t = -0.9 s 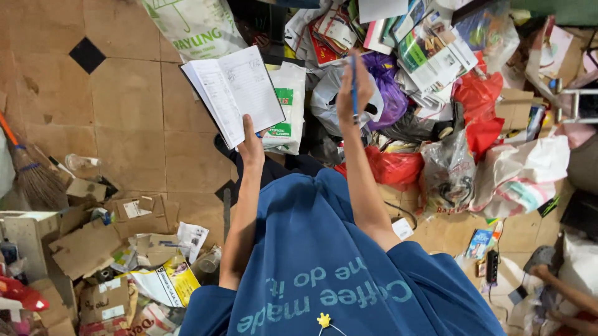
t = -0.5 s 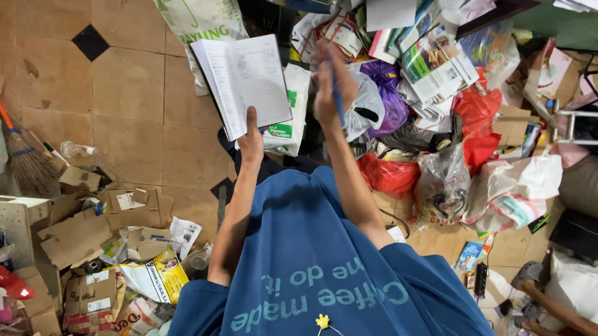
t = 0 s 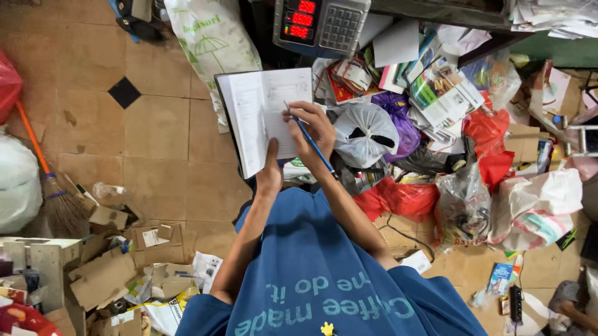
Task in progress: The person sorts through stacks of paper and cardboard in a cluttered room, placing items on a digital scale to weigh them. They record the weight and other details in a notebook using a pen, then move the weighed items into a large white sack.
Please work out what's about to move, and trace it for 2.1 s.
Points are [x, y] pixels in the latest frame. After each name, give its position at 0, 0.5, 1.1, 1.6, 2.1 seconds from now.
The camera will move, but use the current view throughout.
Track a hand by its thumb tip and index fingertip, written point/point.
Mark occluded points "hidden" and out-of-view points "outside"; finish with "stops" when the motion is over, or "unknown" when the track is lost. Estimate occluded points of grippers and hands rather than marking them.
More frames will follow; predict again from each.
open notebook with black cover: [264, 115] [261, 124] [268, 131] [266, 126] [274, 136]
blue pen: [313, 143] [300, 172] [301, 185] [352, 147] [347, 186]
left hand: [274, 141]/[268, 127] [269, 154]/[273, 139] [273, 160]/[278, 149] [280, 153]/[279, 131] [286, 161]/[282, 144]
right hand: [292, 120]/[290, 111] [270, 141]/[281, 145] [271, 149]/[281, 153] [308, 136]/[342, 121] [324, 159]/[318, 167]

